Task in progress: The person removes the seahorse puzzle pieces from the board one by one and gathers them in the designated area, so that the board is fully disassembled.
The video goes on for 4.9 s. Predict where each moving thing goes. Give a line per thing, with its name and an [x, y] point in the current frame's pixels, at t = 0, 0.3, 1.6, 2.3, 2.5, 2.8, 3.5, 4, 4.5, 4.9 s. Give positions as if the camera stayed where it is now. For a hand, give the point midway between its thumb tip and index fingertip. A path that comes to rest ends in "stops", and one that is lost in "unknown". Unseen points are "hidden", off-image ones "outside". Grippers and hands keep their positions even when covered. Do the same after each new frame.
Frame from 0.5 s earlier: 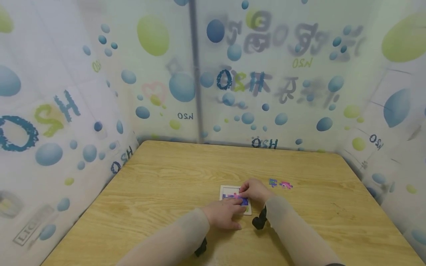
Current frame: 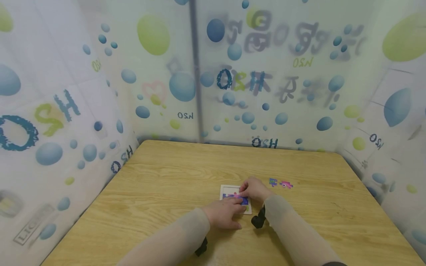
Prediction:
dark blue puzzle piece: [244, 190] [243, 190] [243, 189] [243, 189] [243, 189] [243, 189] [242, 190] [245, 188] [261, 184] [277, 183]
right hand: [237, 195] [238, 195] [237, 191] [238, 190] [239, 189] [239, 189] [241, 189] [242, 187] [257, 182] [274, 181]

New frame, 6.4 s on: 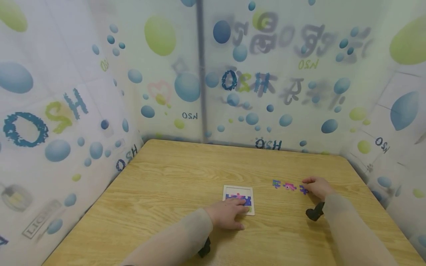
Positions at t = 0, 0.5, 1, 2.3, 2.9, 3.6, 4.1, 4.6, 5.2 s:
right hand: [299, 184] [272, 178] [242, 186] [234, 195] [234, 194] [229, 193] [224, 197] stops

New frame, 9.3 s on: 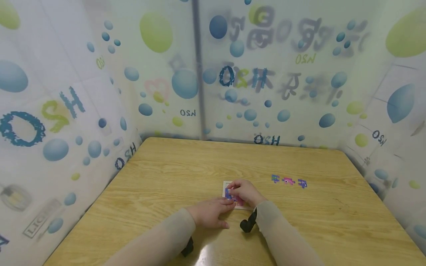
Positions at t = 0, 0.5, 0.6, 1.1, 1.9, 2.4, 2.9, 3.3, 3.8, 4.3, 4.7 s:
blue and white puzzle piece: [229, 193] [229, 192] [229, 192] [230, 190] [249, 184] [272, 187] [278, 190] stops
right hand: [225, 191] [226, 191] [226, 190] [227, 188] [246, 181] [268, 185] [274, 189] [274, 188] [270, 185] [247, 185] [234, 189]

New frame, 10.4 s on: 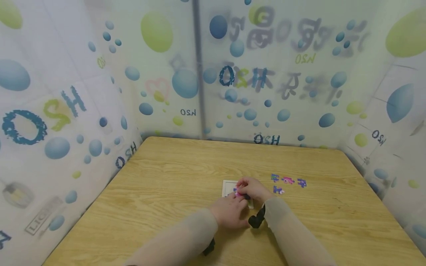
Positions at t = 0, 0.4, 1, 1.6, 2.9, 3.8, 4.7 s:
pink puzzle piece: [238, 191] [238, 191] [238, 191] [241, 188] [284, 191] [292, 192] [292, 193]
right hand: [234, 189] [233, 189] [233, 188] [237, 184] [280, 186] [288, 188] [241, 189]

